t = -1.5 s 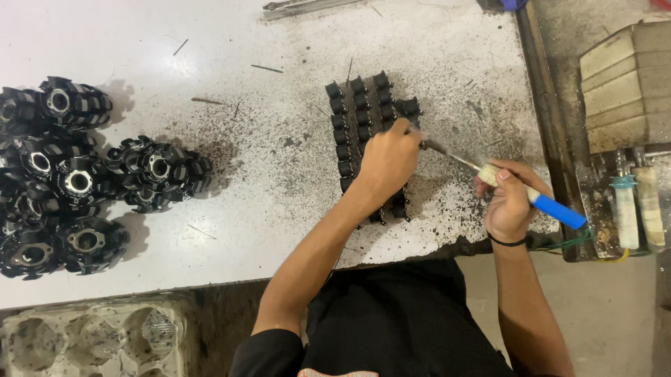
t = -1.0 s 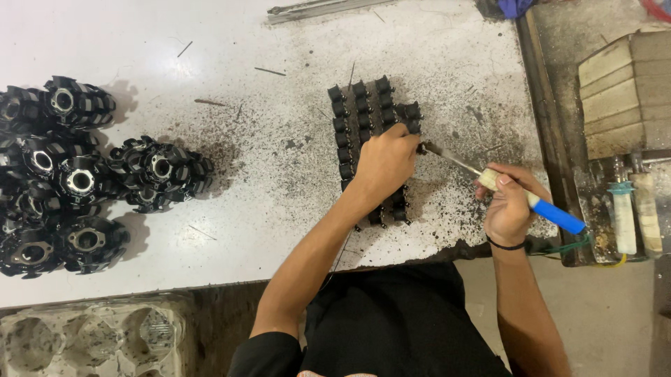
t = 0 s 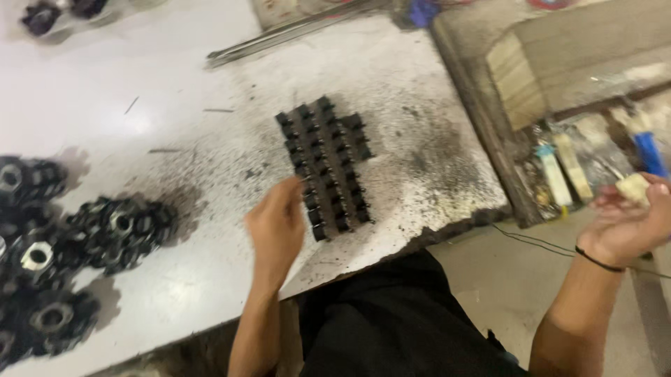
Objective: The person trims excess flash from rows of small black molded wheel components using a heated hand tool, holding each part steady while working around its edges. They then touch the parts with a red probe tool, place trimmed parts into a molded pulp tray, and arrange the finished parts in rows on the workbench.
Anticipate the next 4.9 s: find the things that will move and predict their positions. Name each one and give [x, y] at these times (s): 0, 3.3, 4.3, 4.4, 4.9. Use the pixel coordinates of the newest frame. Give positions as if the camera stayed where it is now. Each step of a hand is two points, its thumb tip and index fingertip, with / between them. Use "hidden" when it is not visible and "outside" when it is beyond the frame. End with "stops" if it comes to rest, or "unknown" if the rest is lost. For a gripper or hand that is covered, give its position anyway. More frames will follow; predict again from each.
blue-handled soldering iron: [632, 188] [598, 143] stops
white test probe with red cable: hidden hidden [396, 127] [392, 128] [396, 114]
left hand: [298, 191]/[299, 183] [198, 291]/[199, 282] [195, 279]/[195, 271] stops

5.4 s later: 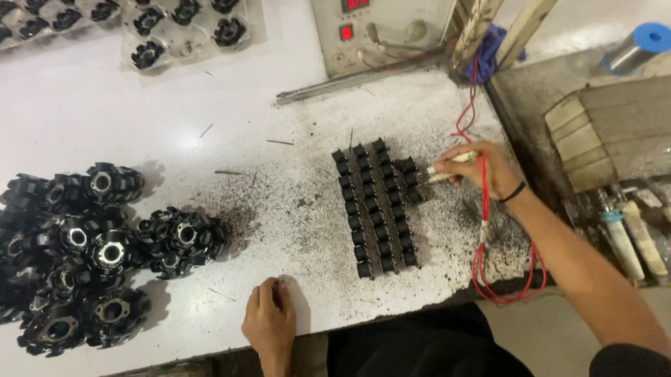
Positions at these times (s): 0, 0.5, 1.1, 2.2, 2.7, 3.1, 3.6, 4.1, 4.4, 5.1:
white test probe with red cable: [449, 165] [444, 150] [406, 124] [409, 155] [412, 170] [421, 185] [427, 202] [435, 218] [429, 223] [442, 251]
left hand: [279, 285]/[275, 282] [276, 281]/[271, 279] [270, 279]/[266, 277] [267, 284]/[262, 281] [266, 286]/[261, 282] [266, 288]/[261, 283] [265, 291]/[260, 287] stops
right hand: [442, 167]/[438, 164] [432, 152]/[431, 149] [393, 125]/[394, 125] [398, 158]/[398, 156] [403, 173]/[401, 170] [413, 189]/[411, 184] [418, 208]/[417, 201] [421, 225]/[421, 216] [416, 230]/[415, 222] [429, 258]/[426, 245]

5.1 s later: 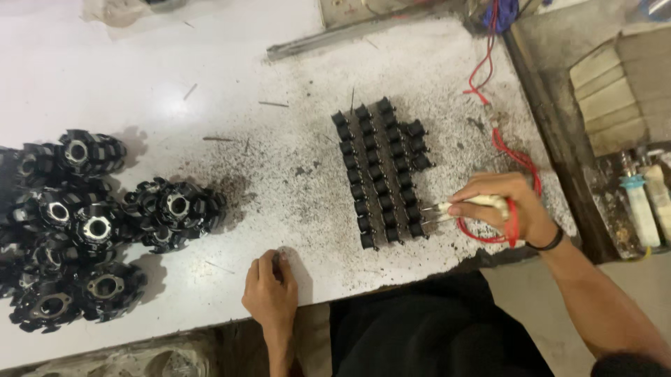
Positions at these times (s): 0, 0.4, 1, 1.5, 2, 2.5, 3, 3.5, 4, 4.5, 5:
white test probe with red cable: [470, 206] [461, 218] [430, 220] [424, 191] [419, 176] [412, 152] [406, 140] [400, 121] [397, 108] [387, 91] [384, 87]
left hand: [280, 255]/[274, 252] [279, 254]/[273, 252] [275, 255]/[269, 251] [273, 255]/[268, 252] [271, 256]/[266, 253] [269, 254]/[264, 253] [268, 258]/[263, 255] stops
right hand: [455, 215]/[452, 201] [442, 229]/[440, 215] [415, 231]/[415, 216] [410, 207]/[410, 192] [403, 189]/[401, 177] [396, 168]/[395, 154] [391, 155]/[390, 142] [386, 135]/[388, 122] [384, 122]/[386, 110] [377, 104]/[379, 93] [373, 96]/[373, 89]

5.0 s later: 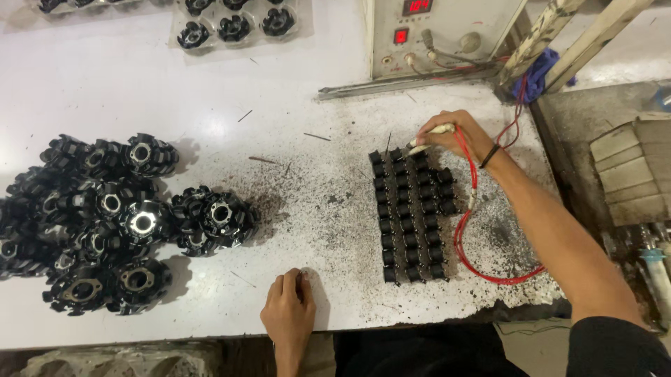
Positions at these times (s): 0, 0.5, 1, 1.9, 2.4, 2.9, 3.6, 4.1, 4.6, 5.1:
white test probe with red cable: [430, 137] [403, 137] [411, 153] [409, 172] [415, 190] [415, 194] [417, 212] [420, 226] [426, 245] [428, 260]
right hand: [420, 144]/[419, 138] [395, 142]/[394, 136] [403, 159]/[402, 152] [400, 178]/[399, 171] [405, 197]/[404, 188] [403, 199]/[404, 193] [410, 223]/[410, 213] [410, 235]/[408, 225] [416, 255]/[415, 245] [418, 269]/[418, 259]

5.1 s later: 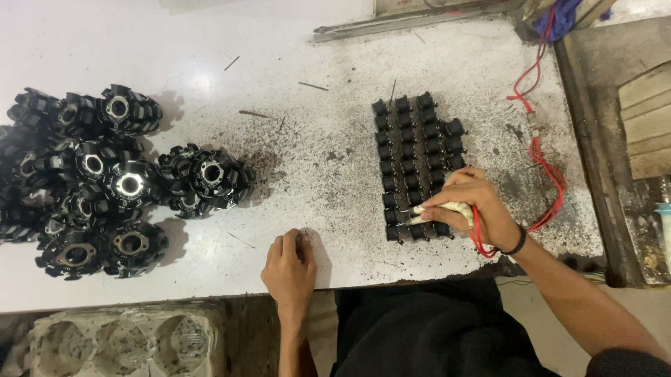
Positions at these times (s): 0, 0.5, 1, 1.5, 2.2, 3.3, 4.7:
white test probe with red cable: [437, 212] [448, 228] [440, 231] hidden hidden hidden hidden
thin solder wire: hidden hidden hidden hidden hidden [270, 236] [287, 232]
stack of black stator cores: [220, 175] [220, 175] [220, 175] [220, 175] [220, 175] [231, 172] [166, 178]
small black bobbin coils: [381, 114] [381, 114] [381, 114] [381, 114] [381, 114] [381, 114] [405, 133]
left hand: [302, 238]/[297, 234] [304, 243]/[299, 240] [304, 238]/[299, 235] [303, 250]/[305, 240] [356, 227]/[359, 219] [243, 280]/[245, 269] [272, 299]/[267, 282]
right hand: [426, 221]/[426, 210] [432, 237]/[433, 226] [424, 243]/[423, 233] [574, 159]/[585, 149] [541, 148]/[537, 138] [230, 213]/[217, 178] [425, 155]/[394, 167]

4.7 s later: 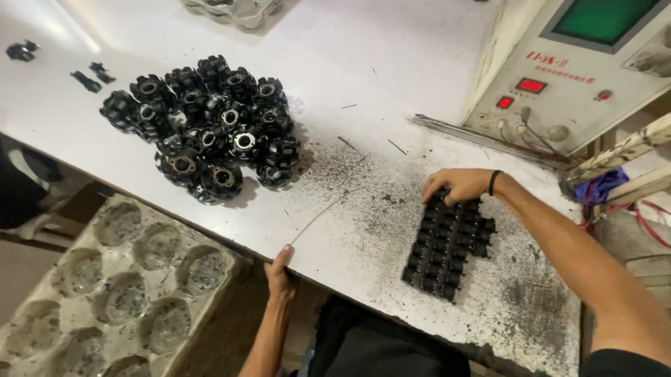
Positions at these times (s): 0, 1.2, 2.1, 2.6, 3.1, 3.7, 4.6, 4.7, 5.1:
thin solder wire: [318, 217] [338, 214] [338, 214] [338, 214] [338, 214] hidden hidden hidden hidden
stained molded tray: [110, 304] [84, 347] [95, 352] hidden hidden [308, 201] [336, 223] [340, 217] [341, 212]
small black bobbin coils: [438, 197] [445, 177] [233, 250] [231, 252] [227, 258] [480, 144] [447, 139] stops
left hand: [290, 246]/[288, 238] [114, 266]/[131, 268] [169, 277]/[176, 282] unknown
right hand: [451, 202]/[425, 201] [436, 186]/[423, 176] [234, 277]/[218, 273] [239, 275]/[230, 271] [240, 279]/[229, 274] [471, 154]/[468, 136] [464, 213]/[441, 210] [461, 220]/[439, 214] [457, 240]/[434, 240]

